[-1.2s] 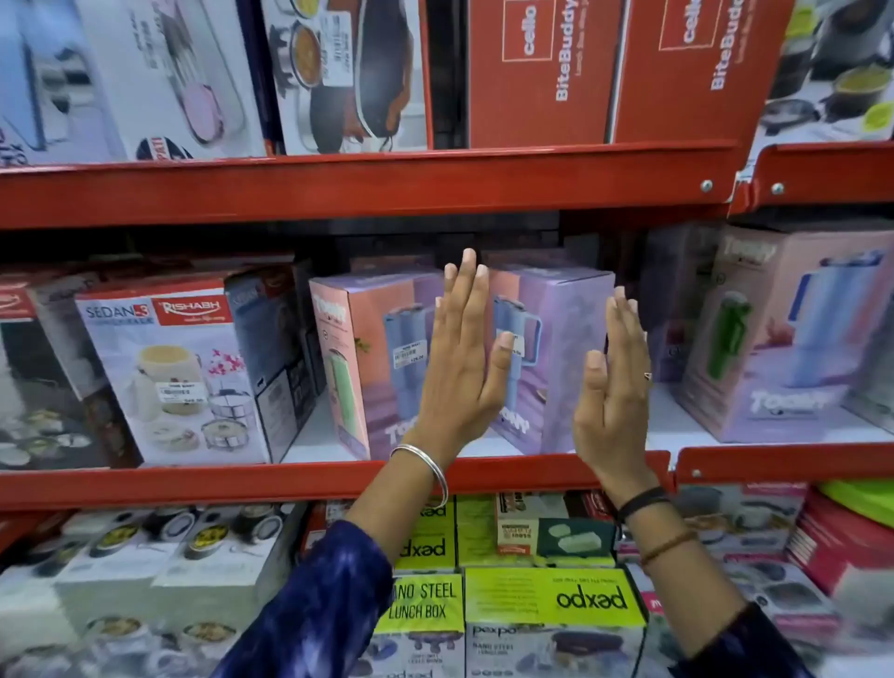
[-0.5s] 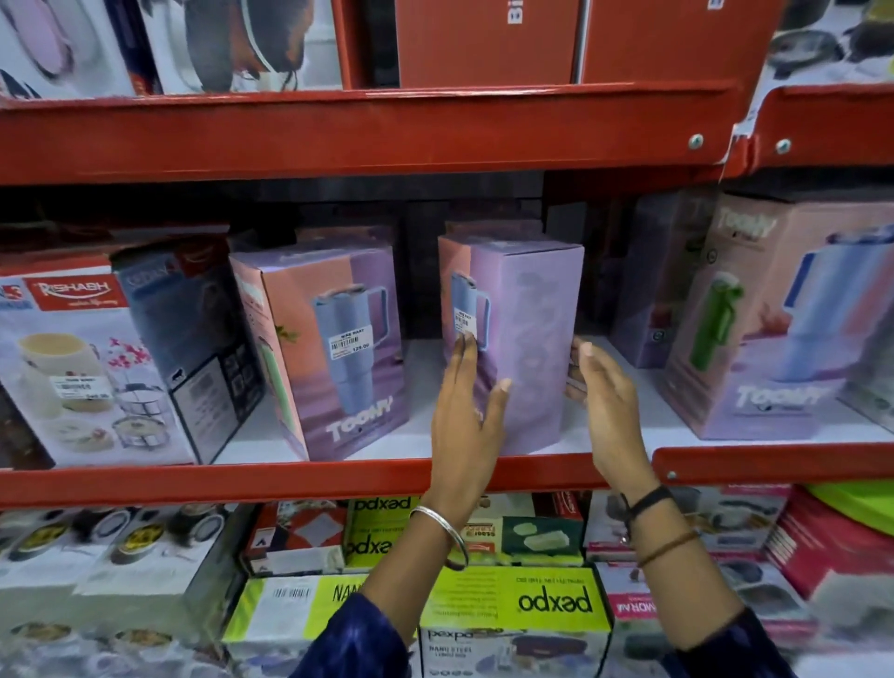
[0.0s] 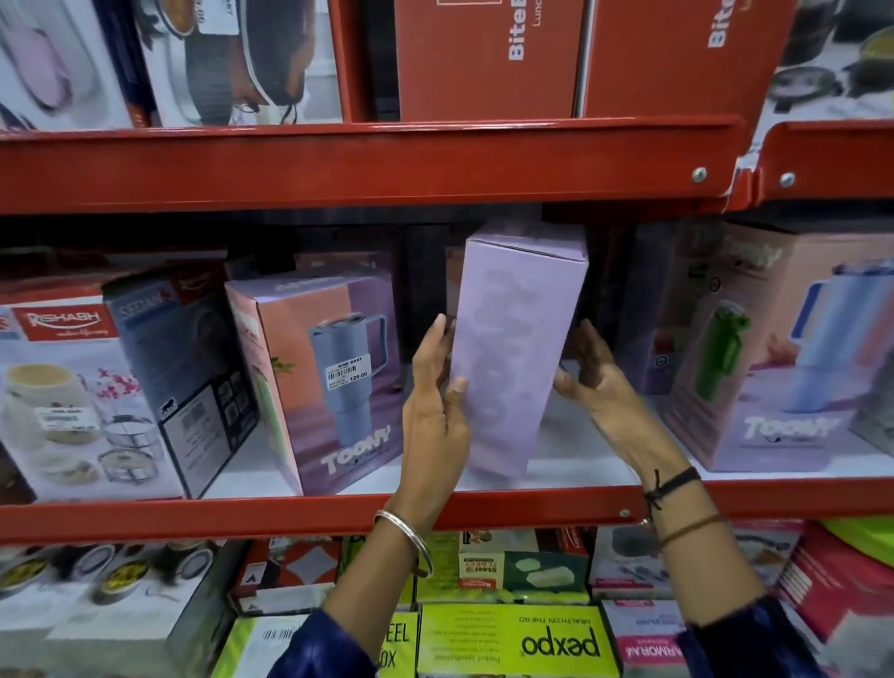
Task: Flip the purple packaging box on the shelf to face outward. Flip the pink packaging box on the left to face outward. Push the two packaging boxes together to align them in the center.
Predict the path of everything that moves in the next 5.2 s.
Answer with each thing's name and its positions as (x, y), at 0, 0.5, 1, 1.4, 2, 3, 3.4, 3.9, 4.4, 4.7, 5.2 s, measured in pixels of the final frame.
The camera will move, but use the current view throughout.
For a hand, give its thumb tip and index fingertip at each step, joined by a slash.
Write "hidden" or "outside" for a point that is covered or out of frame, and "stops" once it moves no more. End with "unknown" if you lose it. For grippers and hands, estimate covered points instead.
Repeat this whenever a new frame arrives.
purple Toony tumbler box: (514, 350) (523, 348) (514, 370) (510, 373) stops
pink and purple Toony tumbler box: (321, 377) (321, 377) (321, 377) (321, 377) (321, 377) (323, 358) (312, 350) (315, 360) (325, 375) (314, 378) (308, 393)
left hand: (458, 375)/(447, 313) (496, 376)/(450, 317) (462, 380)/(452, 328) (462, 401)/(438, 347) (235, 390)/(225, 352) (211, 367)/(267, 325) (167, 326)/(234, 312) (147, 368)/(233, 333) (198, 393)/(245, 352) (194, 416)/(244, 357) (174, 447)/(228, 384)
right hand: (544, 380)/(569, 318) (555, 366)/(576, 322) (557, 390)/(574, 352) (536, 407)/(568, 369) (283, 426)/(343, 367) (246, 418)/(390, 345) (275, 411)/(392, 319) (352, 395)/(382, 344) (363, 409)/(388, 369) (385, 398)/(378, 383) (396, 421)/(383, 404)

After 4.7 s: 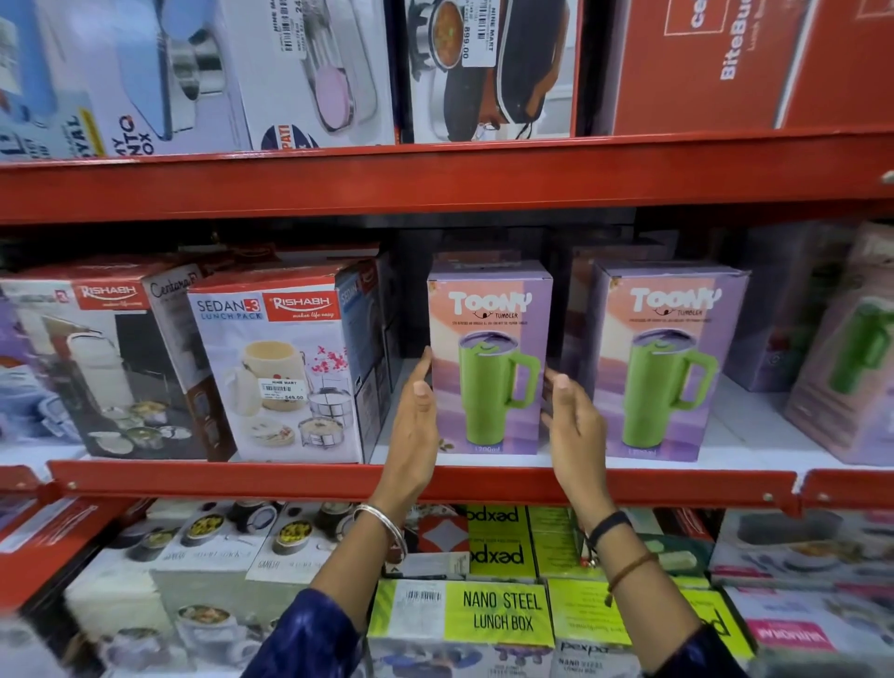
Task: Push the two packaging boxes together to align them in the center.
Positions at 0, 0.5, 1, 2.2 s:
purple Toony tumbler box: (662, 362) (662, 362) (662, 362) (686, 371)
left hand: (432, 385)/(432, 341) (429, 408)/(433, 362) (522, 427)/(506, 374) (672, 411)/(616, 366)
right hand: (559, 379)/(537, 368) (581, 398)/(550, 386) (656, 411)/(625, 386) (813, 401)/(738, 393)

